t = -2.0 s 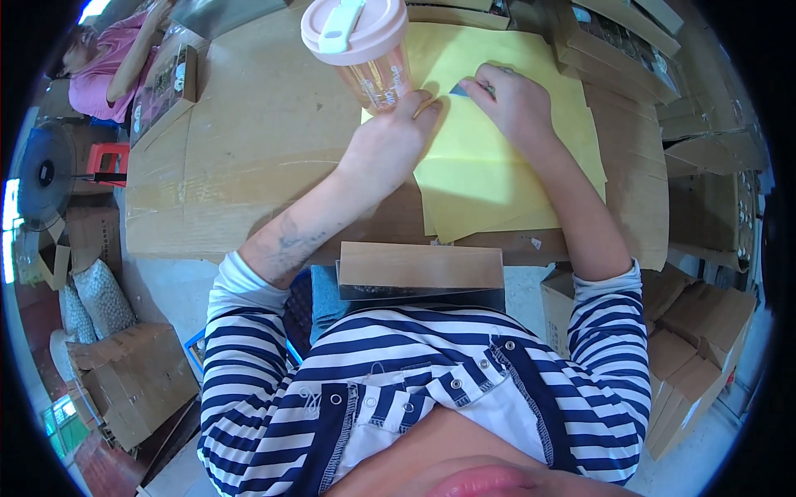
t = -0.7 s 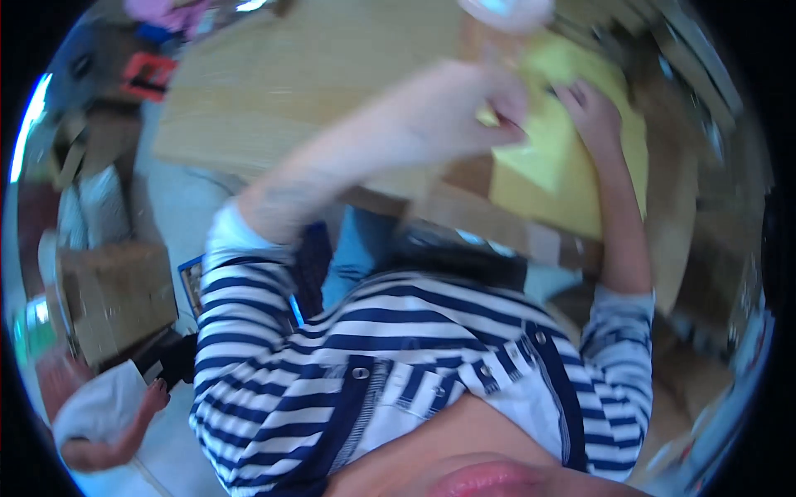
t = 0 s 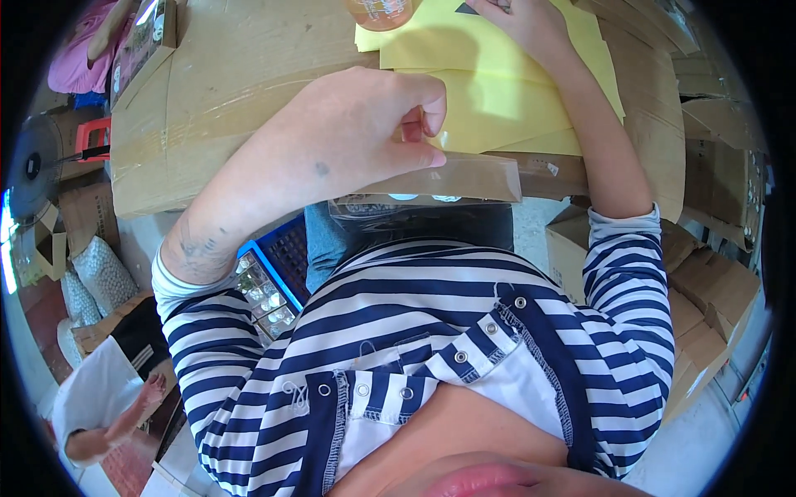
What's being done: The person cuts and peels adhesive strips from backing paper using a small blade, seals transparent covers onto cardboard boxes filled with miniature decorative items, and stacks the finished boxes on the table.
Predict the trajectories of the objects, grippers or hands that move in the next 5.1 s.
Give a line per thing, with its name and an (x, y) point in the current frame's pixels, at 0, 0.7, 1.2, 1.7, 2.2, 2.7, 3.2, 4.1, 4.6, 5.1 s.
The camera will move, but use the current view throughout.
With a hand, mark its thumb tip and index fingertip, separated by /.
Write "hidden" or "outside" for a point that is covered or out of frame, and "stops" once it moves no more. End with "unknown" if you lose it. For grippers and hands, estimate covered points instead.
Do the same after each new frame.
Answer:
small metal blade: (466, 9) (480, 8) (472, 8) (475, 8) (479, 6) outside outside outside outside outside
cardboard box of miniatures with clear cover: (425, 186) (434, 189) (404, 194) (391, 185) (403, 211) (422, 195) stops
left hand: (431, 154)/(420, 134) (446, 192)/(441, 88) (418, 205)/(423, 160) (392, 200)/(375, 138) (363, 254)/(349, 192) (426, 174)/(447, 127) (429, 44)/(446, 5) (442, 25)/(441, 2) (444, 24)/(441, 3) (433, 45)/(437, 3)
right hand: (470, 4)/(494, 12) outside/(510, 9) (477, 1)/(501, 9) (478, 1)/(500, 12) outside/(500, 11) outside outside outside outside outside

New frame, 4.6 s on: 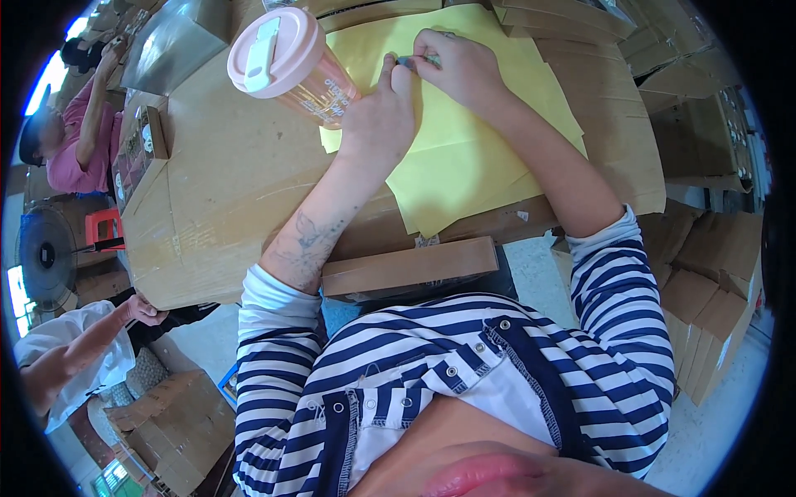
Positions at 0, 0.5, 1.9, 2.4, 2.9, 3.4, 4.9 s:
small metal blade: (405, 61) (405, 55) (399, 59) hidden hidden hidden (401, 37)
cardboard box of miniatures with clear cover: (410, 271) (410, 271) (410, 271) (410, 271) (410, 271) (420, 265) (395, 275)
left hand: (399, 100)/(391, 81) (392, 128)/(383, 92) (375, 76)/(381, 62) (369, 95)/(367, 76) (405, 260)/(401, 239) (400, 290)/(405, 234) (419, 300)/(440, 240)
right hand: (412, 62)/(424, 55) (415, 53)/(426, 49) (407, 56)/(419, 50) (417, 53)/(430, 47) (421, 50)/(431, 45) (419, 49)/(430, 44) (412, 32)/(422, 29)

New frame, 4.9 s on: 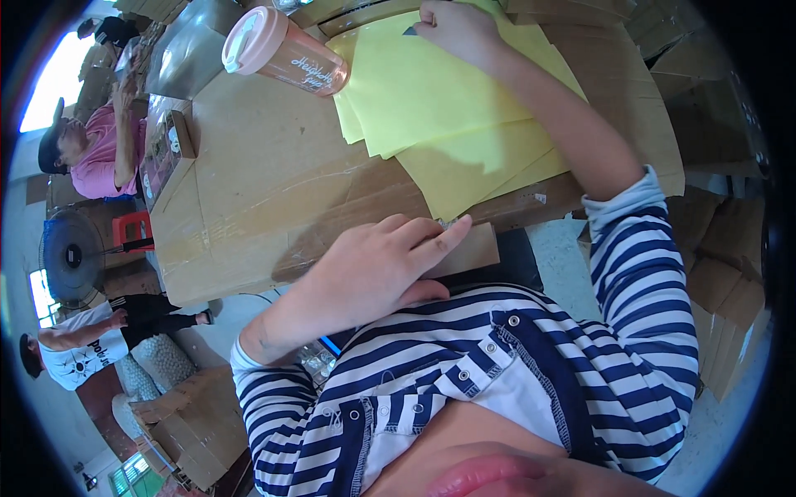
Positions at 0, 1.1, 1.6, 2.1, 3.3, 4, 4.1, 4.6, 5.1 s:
small metal blade: (412, 31) (404, 41) (404, 38) (409, 38) hidden (410, 36) (402, 41) stops
cardboard box of miniatures with clear cover: (417, 261) (415, 269) (415, 269) (415, 269) (430, 277) outside hidden hidden outside
left hand: (438, 282)/(457, 222) (386, 52)/(387, 29) (389, 49)/(393, 35) (372, 57)/(370, 49) (409, 273)/(407, 243) unknown
right hand: (421, 26)/(431, 22) (409, 35)/(425, 33) (410, 33)/(426, 31) (412, 33)/(429, 30) (416, 23)/(433, 18) (398, 32)/(406, 33) (402, 36)/(415, 33) stops

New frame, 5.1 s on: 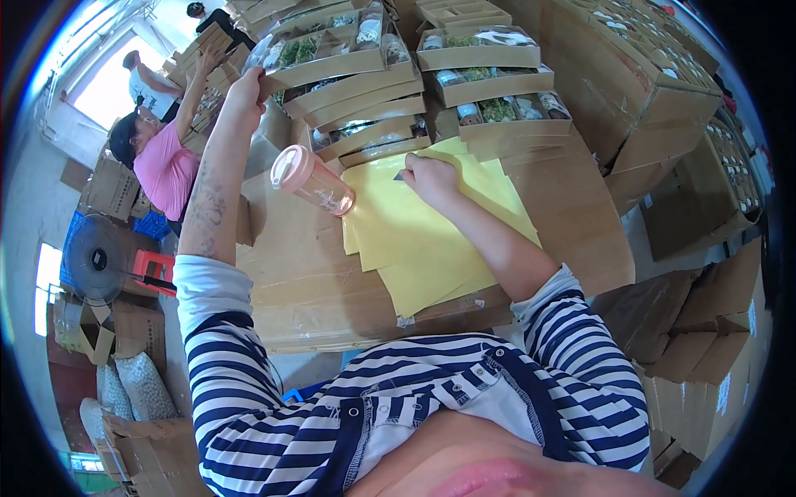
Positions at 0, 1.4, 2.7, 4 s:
cardboard box of miniatures with clear cover: hidden (219, 235) (388, 344) (388, 344)
left hand: (261, 65)/(267, 76) (208, 238)/(194, 241) (208, 314)/(220, 281) (246, 240)/(251, 218)

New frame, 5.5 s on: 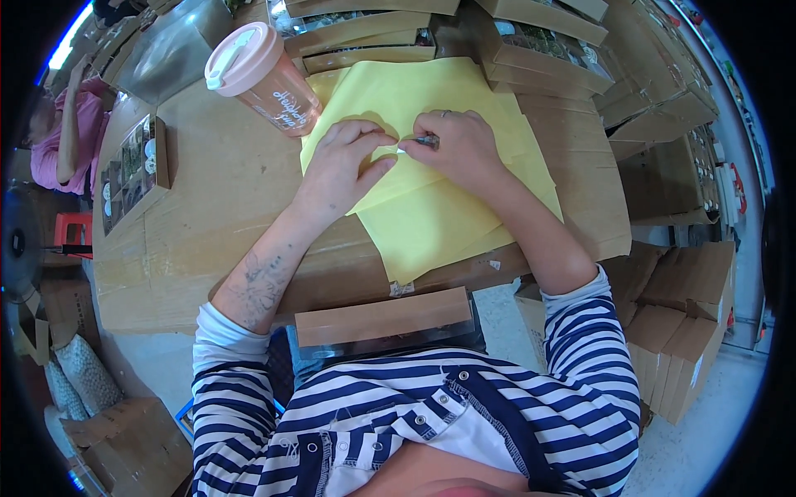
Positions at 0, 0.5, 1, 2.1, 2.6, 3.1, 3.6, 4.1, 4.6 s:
small metal blade: (409, 144) (409, 142) (409, 143) hidden (407, 138) (409, 138) (394, 111) (397, 114) (408, 113)
cardboard box of miniatures with clear cover: (383, 323) (383, 323) (383, 323) (389, 317) (386, 312) (367, 319) (380, 322) (393, 313) (375, 321)
left hand: (390, 163)/(386, 144) (389, 160)/(387, 140) (387, 165)/(382, 153) (392, 337)/(377, 285) (381, 338)/(370, 306) (358, 348)/(328, 298) (356, 350)/(341, 306) (334, 355)/(309, 316) (375, 317)/(383, 259)

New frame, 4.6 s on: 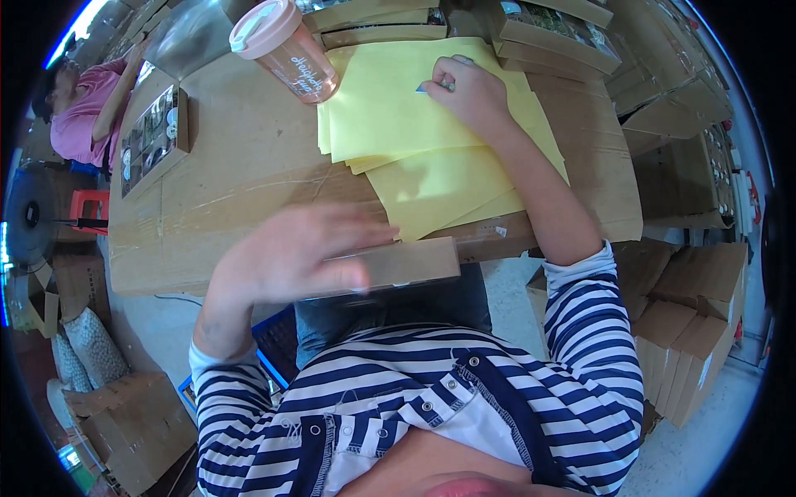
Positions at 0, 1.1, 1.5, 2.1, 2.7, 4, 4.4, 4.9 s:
small metal blade: (422, 88) (423, 96) (421, 95) (421, 95) (423, 96) (419, 78) (429, 72) (421, 82)
left hand: (376, 269)/(389, 216) (395, 118)/(392, 110) (386, 258)/(377, 250) (385, 278)/(363, 211) (376, 286)/(353, 250) (388, 96)/(398, 76) (396, 88)/(404, 72) (396, 87)/(409, 71)

